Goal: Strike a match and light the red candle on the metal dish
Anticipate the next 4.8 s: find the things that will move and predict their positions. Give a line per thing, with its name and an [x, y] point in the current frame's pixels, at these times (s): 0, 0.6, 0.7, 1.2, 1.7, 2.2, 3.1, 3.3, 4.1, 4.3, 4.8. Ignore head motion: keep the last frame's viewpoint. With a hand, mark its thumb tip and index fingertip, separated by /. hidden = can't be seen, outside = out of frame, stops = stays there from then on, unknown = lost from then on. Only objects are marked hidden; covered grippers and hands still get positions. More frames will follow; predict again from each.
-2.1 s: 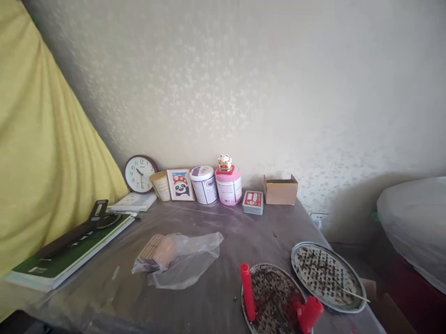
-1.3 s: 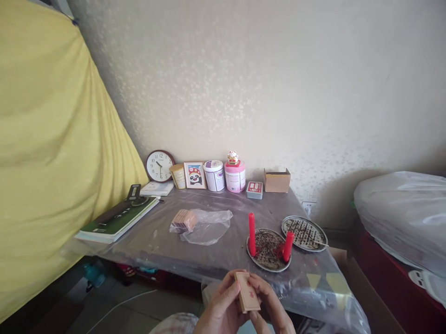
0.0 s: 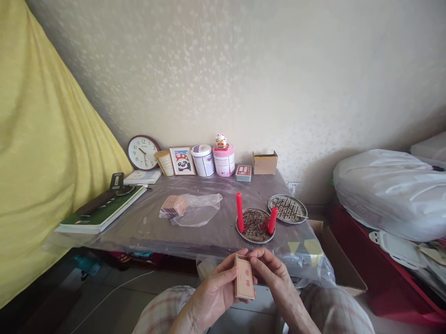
small brown matchbox: [244, 279] [246, 281] [243, 280] [238, 279] [239, 283] [239, 282] [230, 267] [230, 266] [237, 264] [236, 264] [238, 260]
wooden matchstick: hidden hidden hidden hidden hidden hidden [237, 280] [239, 277] [247, 263] [246, 259] [250, 262]
left hand: [238, 267]/[246, 251] [240, 269]/[252, 258] [237, 267]/[250, 257] [235, 265]/[251, 261] [240, 273]/[249, 257] [238, 274]/[243, 256] [230, 261]/[227, 243] [231, 260]/[226, 244] [233, 251]/[232, 255] [234, 253]/[235, 254] [240, 265]/[241, 252]
right hand: [252, 257]/[251, 261] [253, 253]/[255, 255] [252, 252]/[253, 256] [249, 253]/[248, 260] [249, 259]/[243, 264] [251, 262]/[250, 271] [244, 284]/[242, 287] [242, 290]/[237, 293] [248, 267]/[248, 267] [245, 264]/[247, 264] [254, 255]/[258, 259]

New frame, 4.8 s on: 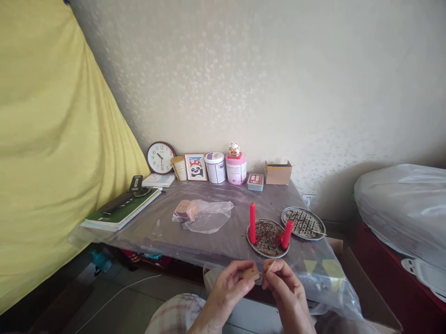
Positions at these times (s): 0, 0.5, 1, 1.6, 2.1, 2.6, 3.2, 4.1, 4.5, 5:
small brown matchbox: [250, 274] [252, 271] [253, 273] [251, 268] [252, 269] [251, 265] [253, 265] [252, 263] stops
wooden matchstick: [263, 277] [279, 258] [277, 261] [267, 267] [267, 269] [263, 264] [276, 256] [275, 251] [271, 260] [259, 257]
left hand: [253, 280]/[254, 266] [246, 270]/[251, 266] [247, 274]/[253, 266] [244, 271]/[250, 264] [249, 274]/[251, 268] [248, 269]/[251, 265] [248, 269]/[249, 266] stops
right hand: [267, 270]/[271, 276] [276, 265]/[276, 252] [276, 263]/[277, 256] [275, 271]/[273, 270] [272, 275]/[268, 269] [273, 277]/[268, 272] [284, 264]/[280, 258] [280, 260]/[274, 257] [279, 268]/[277, 267] [274, 270]/[267, 269]

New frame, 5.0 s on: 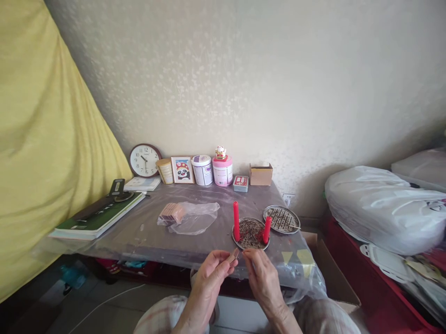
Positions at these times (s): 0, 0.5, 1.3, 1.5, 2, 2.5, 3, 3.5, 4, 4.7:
small brown matchbox: [233, 256] [235, 259] [232, 256] [218, 250] [215, 248] stops
wooden matchstick: [242, 251] [249, 261] [250, 247] [256, 246] [261, 244] [259, 241] [256, 228] [248, 211] [244, 205] [243, 205]
left hand: [228, 262]/[231, 259] [229, 262]/[232, 260] [224, 257]/[228, 255] [212, 249]/[218, 247] [209, 248]/[211, 249] stops
right hand: [255, 262]/[249, 262] [255, 265]/[251, 264] [260, 252]/[257, 253] [265, 250]/[263, 253] [268, 246]/[266, 250] [268, 243]/[267, 245] [266, 232]/[267, 234] [256, 216]/[258, 218] [251, 207]/[253, 211] [250, 206]/[252, 210]

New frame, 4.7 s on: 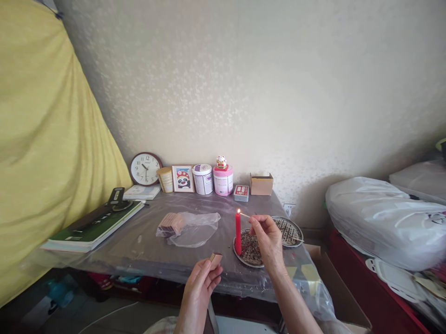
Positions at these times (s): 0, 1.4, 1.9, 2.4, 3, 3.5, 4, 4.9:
wooden matchstick: [245, 215] [260, 209] [360, 220] [303, 234] [310, 226] [298, 235] [297, 235] [294, 237]
right hand: [252, 217]/[253, 221] [275, 212]/[275, 218] [339, 218]/[332, 228] [307, 235]/[311, 238] [316, 231]/[313, 237] [305, 236]/[305, 239] [302, 234]/[304, 238] [301, 237]/[301, 240]

